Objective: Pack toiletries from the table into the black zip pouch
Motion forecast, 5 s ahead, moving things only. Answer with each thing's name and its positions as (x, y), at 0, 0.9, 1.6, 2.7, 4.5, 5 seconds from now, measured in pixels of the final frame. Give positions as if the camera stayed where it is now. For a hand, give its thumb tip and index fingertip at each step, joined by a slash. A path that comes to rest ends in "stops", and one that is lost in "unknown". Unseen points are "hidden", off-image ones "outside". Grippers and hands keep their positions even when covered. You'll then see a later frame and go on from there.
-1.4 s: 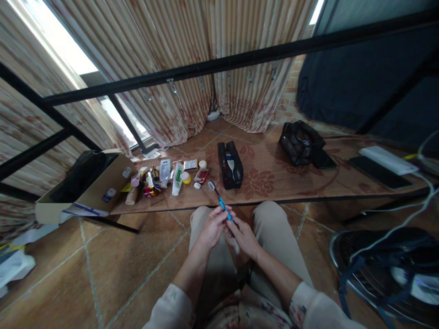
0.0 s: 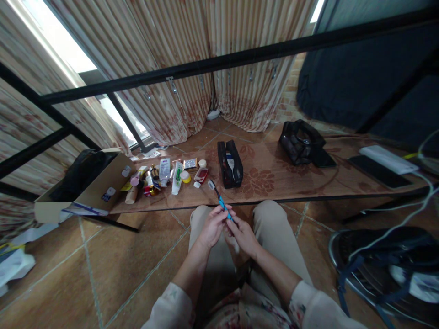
blue and black toothbrush: (222, 202) (236, 187) (238, 161) (229, 171) hidden hidden
left hand: (229, 212)/(231, 207) (228, 212)/(231, 207) (227, 214)/(231, 208) (228, 211)/(233, 208) (240, 170)/(238, 169) (239, 176)/(243, 179)
right hand: (228, 221)/(223, 223) (241, 207)/(235, 212) (250, 166)/(248, 176) (236, 167)/(238, 164) (243, 163)/(243, 158) (243, 161)/(243, 160)

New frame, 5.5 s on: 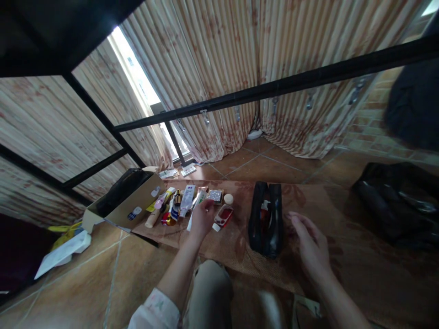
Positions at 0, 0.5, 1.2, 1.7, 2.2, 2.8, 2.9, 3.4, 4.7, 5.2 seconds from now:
white tube with purple logo: (187, 199) (187, 199) (187, 199) (186, 196) (180, 200) (223, 231) (231, 234) (221, 247) (229, 253) (227, 250)
white and green toothpaste tube: (199, 201) (200, 201) (196, 210) (196, 214) stops
left hand: (213, 206)/(215, 203) (204, 213)/(202, 203) (196, 225)/(192, 225) (185, 212)/(185, 206) (181, 215)/(182, 218) (224, 255)/(226, 253) (227, 256)/(231, 253) (234, 256)/(237, 249) (231, 248)/(244, 260) (215, 234)/(241, 252)
right hand: (293, 217)/(288, 214) (290, 217)/(287, 215) (288, 217)/(285, 217) (287, 218)/(285, 219) (289, 217)/(286, 217) (293, 217)/(288, 218) (292, 218)/(287, 218) (290, 220)/(286, 220) (288, 226)/(288, 224) (289, 226)/(289, 224)

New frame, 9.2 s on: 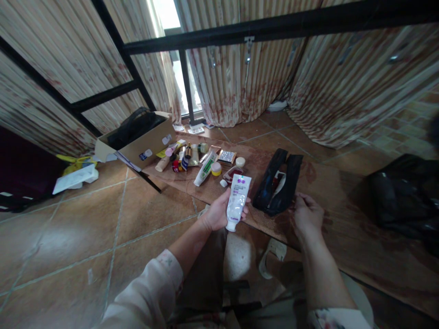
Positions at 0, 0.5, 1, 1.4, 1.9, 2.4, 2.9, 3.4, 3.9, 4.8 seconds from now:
left hand: (229, 189)/(250, 201) (229, 189)/(250, 201) (229, 189)/(250, 201) (229, 188)/(250, 200) (230, 187)/(252, 200) (231, 187)/(252, 200) (229, 188)/(249, 199) (234, 198)/(242, 204) (235, 213)/(237, 202) (239, 235)/(238, 215)
right hand: (295, 195)/(292, 194) (294, 194)/(291, 194) (295, 194)/(292, 194) (295, 195)/(292, 193) (295, 195)/(292, 194) (296, 196)/(294, 195) (300, 210)/(298, 209) (236, 238)/(238, 228) (227, 227)/(222, 229) (243, 225)/(228, 231)

